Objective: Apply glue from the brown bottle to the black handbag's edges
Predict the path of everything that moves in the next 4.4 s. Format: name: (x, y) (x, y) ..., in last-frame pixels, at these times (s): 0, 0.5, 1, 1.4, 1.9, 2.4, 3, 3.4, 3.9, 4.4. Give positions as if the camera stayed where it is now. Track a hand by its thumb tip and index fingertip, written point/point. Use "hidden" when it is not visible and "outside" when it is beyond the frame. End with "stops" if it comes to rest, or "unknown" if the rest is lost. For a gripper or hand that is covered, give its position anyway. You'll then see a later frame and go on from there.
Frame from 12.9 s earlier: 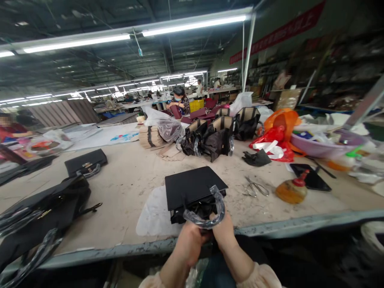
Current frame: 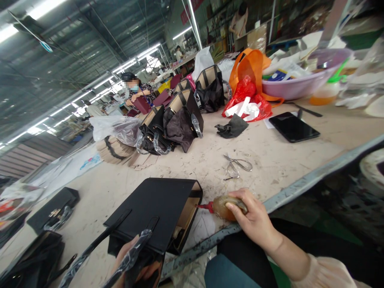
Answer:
black handbag with plastic-wrapped handles: (155, 216) (155, 216) (155, 215) (157, 215) (156, 215) (155, 215) (157, 214) (157, 216) (156, 213) (155, 207)
brown glue bottle with red nozzle: (227, 208) (228, 204) (227, 200) (228, 211) (228, 208) (227, 204) (228, 228) (227, 229) (233, 204) (229, 198)
left hand: (144, 249)/(141, 243) (142, 248)/(142, 245) (145, 250)/(140, 243) (141, 240)/(140, 254) (140, 237)/(138, 256) (144, 241)/(139, 250) (139, 235)/(137, 250) (142, 236)/(139, 247) (137, 229)/(135, 242) (142, 229)/(131, 225)
right hand: (230, 203)/(229, 199) (231, 201)/(232, 196) (229, 197)/(229, 192) (230, 208)/(230, 202) (231, 203)/(231, 198) (230, 198)/(230, 193) (231, 219)/(230, 212) (230, 220)/(229, 213) (236, 199)/(237, 193) (231, 194)/(232, 189)

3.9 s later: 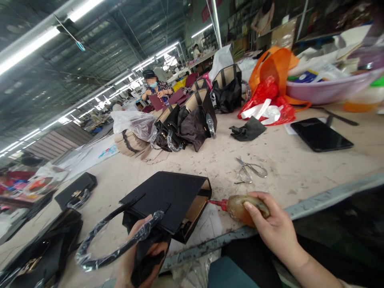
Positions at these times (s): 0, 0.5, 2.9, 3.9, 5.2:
black handbag with plastic-wrapped handles: (167, 206) (167, 200) hidden (193, 169) (197, 167)
brown glue bottle with red nozzle: (244, 209) (239, 202) (239, 186) (242, 183) (241, 180)
left hand: (150, 218)/(147, 229) (155, 219)/(145, 213) unknown
right hand: (247, 203)/(249, 198) (242, 198)/(244, 193) (243, 187)/(239, 180) (247, 183)/(246, 177) (246, 183)/(243, 176)

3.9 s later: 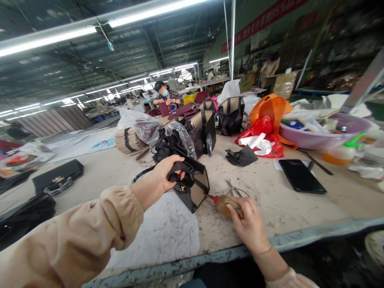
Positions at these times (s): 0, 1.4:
left hand: (184, 159)/(177, 161) (189, 155)/(184, 157)

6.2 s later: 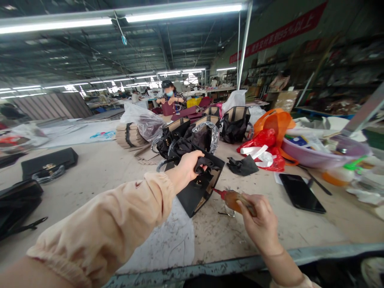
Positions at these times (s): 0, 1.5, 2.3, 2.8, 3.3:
brown glue bottle with red nozzle: (236, 202) (229, 205) (249, 193) (247, 194) (255, 188)
right hand: (241, 202)/(243, 198) (232, 204)/(232, 200) (253, 192)/(258, 188) (253, 194)/(257, 189) (260, 187)/(263, 184)

